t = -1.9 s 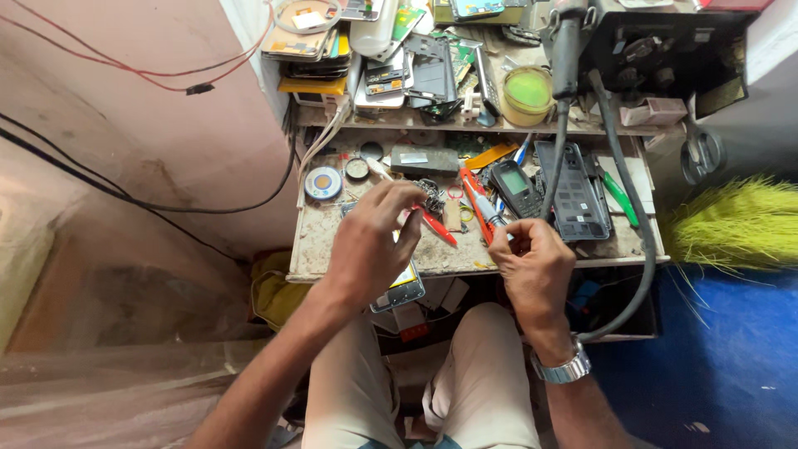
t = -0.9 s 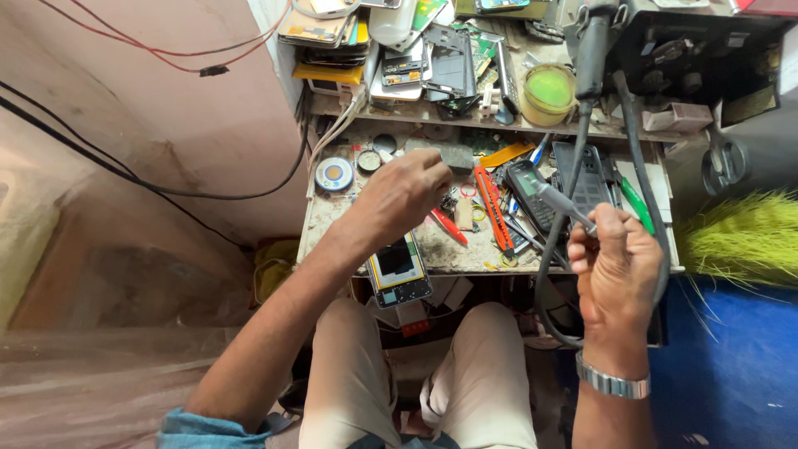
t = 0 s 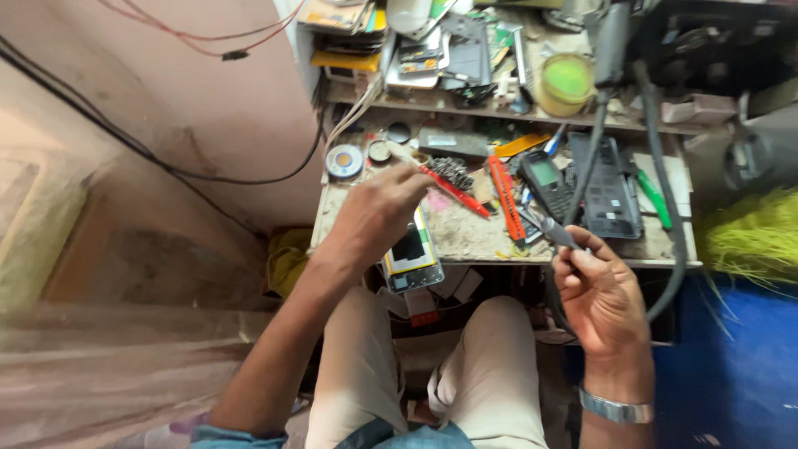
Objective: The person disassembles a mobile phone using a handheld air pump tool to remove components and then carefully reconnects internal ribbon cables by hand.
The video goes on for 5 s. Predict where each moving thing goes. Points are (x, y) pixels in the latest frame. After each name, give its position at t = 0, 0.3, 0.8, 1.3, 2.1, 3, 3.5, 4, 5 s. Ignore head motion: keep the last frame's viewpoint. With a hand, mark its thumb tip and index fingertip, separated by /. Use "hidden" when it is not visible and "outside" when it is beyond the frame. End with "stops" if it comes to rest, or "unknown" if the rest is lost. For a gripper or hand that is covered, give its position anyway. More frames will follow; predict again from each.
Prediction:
grey precision screwdriver: (560, 234) (546, 245) (469, 250) (456, 250) (452, 256) (452, 249) (447, 254) (451, 252) (443, 253)
opened smartphone with yellow-edged battery: (408, 242) (408, 242) (382, 237) (382, 237) (384, 241) (386, 237) (387, 239) (391, 238) (393, 237)
left hand: (418, 199)/(430, 185) (410, 289)/(404, 245) (408, 300)/(414, 261) stops
right hand: (582, 252)/(571, 237) (567, 250)/(563, 241) (469, 240)/(479, 237) (447, 240)/(464, 234) (441, 265)/(438, 246) (448, 265)/(448, 238) (449, 266)/(446, 246) (449, 271)/(440, 247) (447, 259)/(449, 249)

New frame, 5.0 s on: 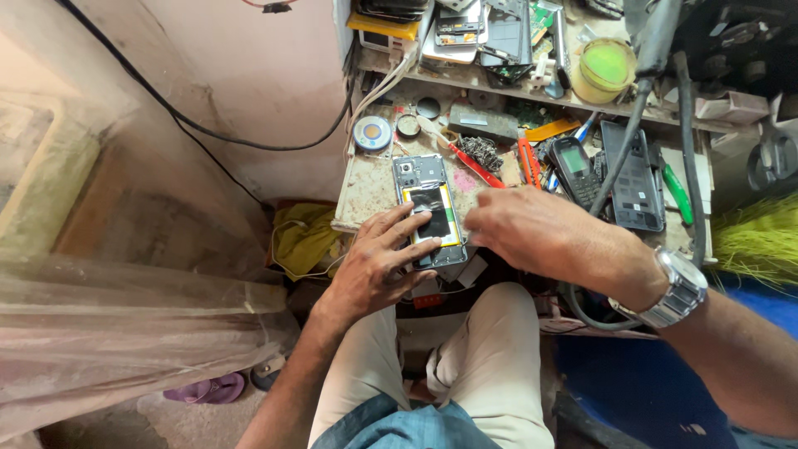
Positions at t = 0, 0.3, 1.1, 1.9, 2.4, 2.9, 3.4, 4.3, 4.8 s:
grey precision screwdriver: (473, 234) (476, 235) (452, 193) (413, 172) (468, 234) (456, 238) (446, 238) (442, 235) (441, 233)
left hand: (431, 276)/(441, 242) (430, 276)/(440, 241) (391, 228)/(385, 201) (375, 194)/(373, 185) (433, 272)/(430, 224) (430, 283)/(435, 230) (428, 277)/(435, 229) stops
right hand: (477, 240)/(478, 231) (479, 240)/(467, 228) (447, 204)/(443, 194) (408, 179)/(411, 166) (473, 241)/(469, 230) (461, 242)/(455, 235) (461, 240)/(448, 240) (451, 251)/(449, 233) (443, 250)/(439, 227)

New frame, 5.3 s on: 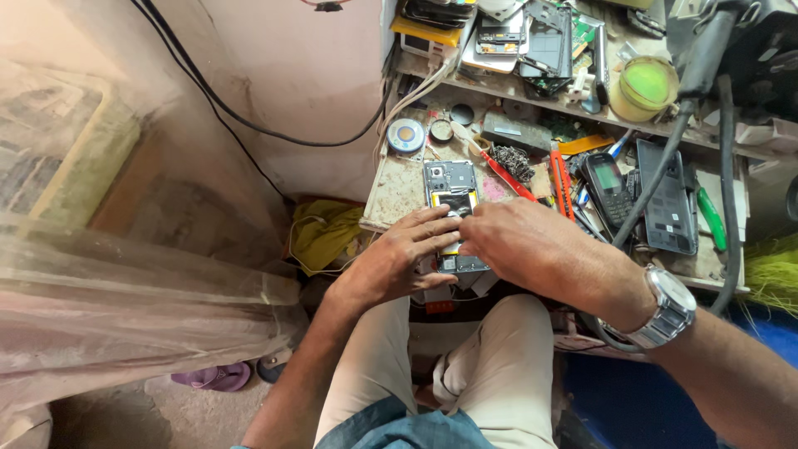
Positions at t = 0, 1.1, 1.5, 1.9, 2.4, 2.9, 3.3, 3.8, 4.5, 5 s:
grey precision screwdriver: (465, 241) (468, 238) (467, 241) (470, 240) (471, 241) (468, 240) (471, 235) (525, 220) (536, 222) (534, 223)
left hand: (450, 282)/(461, 234) (450, 282)/(461, 235) (453, 288)/(461, 236) (448, 268)/(452, 249) (445, 267)/(453, 249) (445, 267)/(451, 249) (447, 264)/(452, 250) (460, 261)/(460, 253) (461, 267)/(454, 245) (456, 258)/(452, 251)
right hand: (477, 253)/(470, 241) (470, 249)/(462, 236) (487, 246)/(471, 248) (485, 247)/(473, 241) (476, 249)/(473, 236) (473, 252)/(460, 232) (490, 233)/(466, 234) (528, 224)/(514, 216) (542, 228)/(531, 216) (538, 233)/(530, 218)

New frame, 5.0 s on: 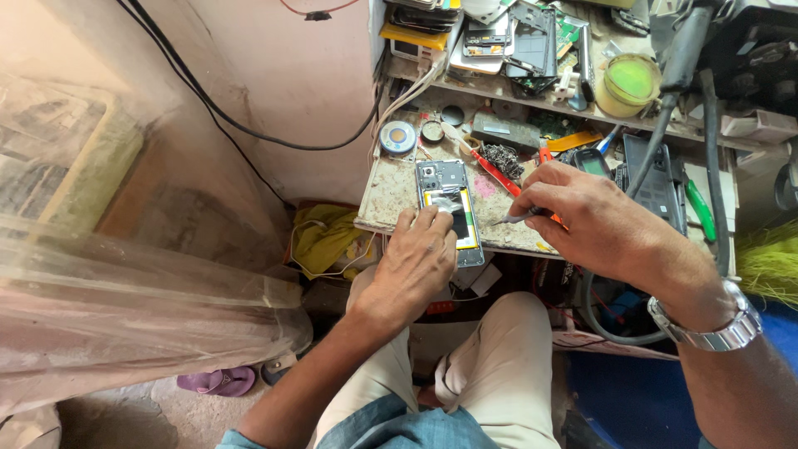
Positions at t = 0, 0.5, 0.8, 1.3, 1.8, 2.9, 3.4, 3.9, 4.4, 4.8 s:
grey precision screwdriver: (521, 216) (523, 216) (522, 217) (520, 219) (519, 220) (496, 185) (498, 178) (430, 150) (459, 122) (530, 259)
left hand: (448, 253)/(445, 247) (453, 258)/(446, 243) (445, 255)/(446, 247) (450, 258)/(446, 244) (446, 258)/(445, 254) (431, 233)/(426, 224) (423, 219)/(416, 217) (388, 195)/(381, 188) (384, 190)/(379, 181) (363, 177)/(357, 168)

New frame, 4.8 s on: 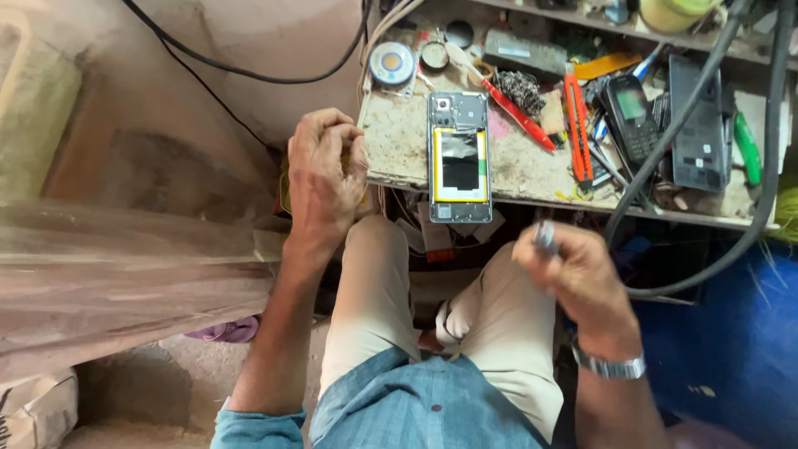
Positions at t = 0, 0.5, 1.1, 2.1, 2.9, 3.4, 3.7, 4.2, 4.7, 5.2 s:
grey precision screwdriver: (546, 237) (515, 260) (560, 240) (495, 214) (465, 199) (446, 209) (447, 210) (451, 197) hidden hidden
opened smartphone with yellow-edged battery: (459, 158) (459, 158) (459, 158) (466, 180) stops
left hand: (362, 144)/(355, 135) (373, 173)/(369, 164) (407, 205)/(393, 180) (451, 251)/(451, 198) (445, 250)/(449, 199) (443, 250)/(448, 209) (440, 250)/(448, 203) (442, 250)/(450, 202) (441, 251)/(447, 207) (440, 250)/(442, 211)
right hand: (526, 256)/(521, 262) (505, 268)/(515, 272) (571, 261)/(566, 235) (487, 214)/(503, 197) (450, 197)/(472, 189) (449, 215)/(444, 202) (444, 215)/(450, 207) (449, 219)/(474, 208) (461, 214)/(450, 202) (448, 219)/(442, 208)

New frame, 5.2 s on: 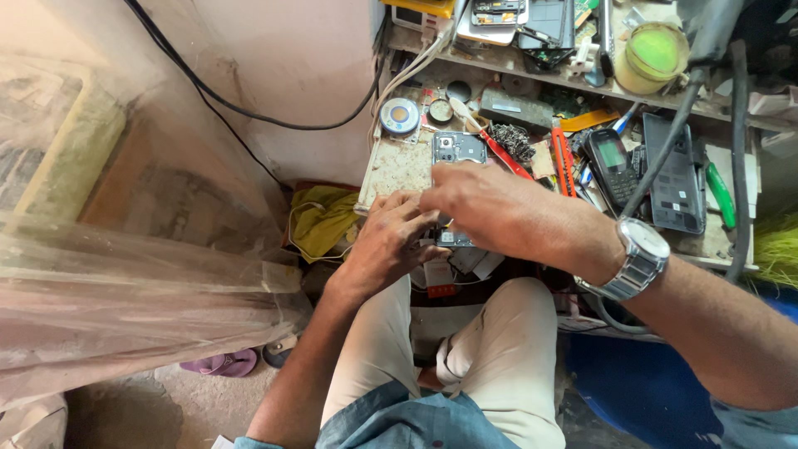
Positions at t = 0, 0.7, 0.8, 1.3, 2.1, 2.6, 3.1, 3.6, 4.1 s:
grey precision screwdriver: hidden hidden (448, 205) hidden hidden (458, 197) (462, 209) (478, 206) (495, 205)
left hand: (441, 258)/(443, 220) (441, 256)/(448, 215) (441, 256)/(447, 217) (442, 258)/(448, 214) (444, 258)/(447, 213) (423, 234)/(422, 202) (434, 239)/(434, 224) (435, 235)/(435, 227) (438, 231)/(442, 217)
right hand: (448, 227)/(442, 216) (445, 227)/(438, 205) (450, 231)/(438, 204) (448, 221)/(450, 215) (451, 224)/(449, 210) (458, 205)/(449, 197) (464, 220)/(454, 206) (481, 212)/(479, 196) (494, 215)/(493, 194)

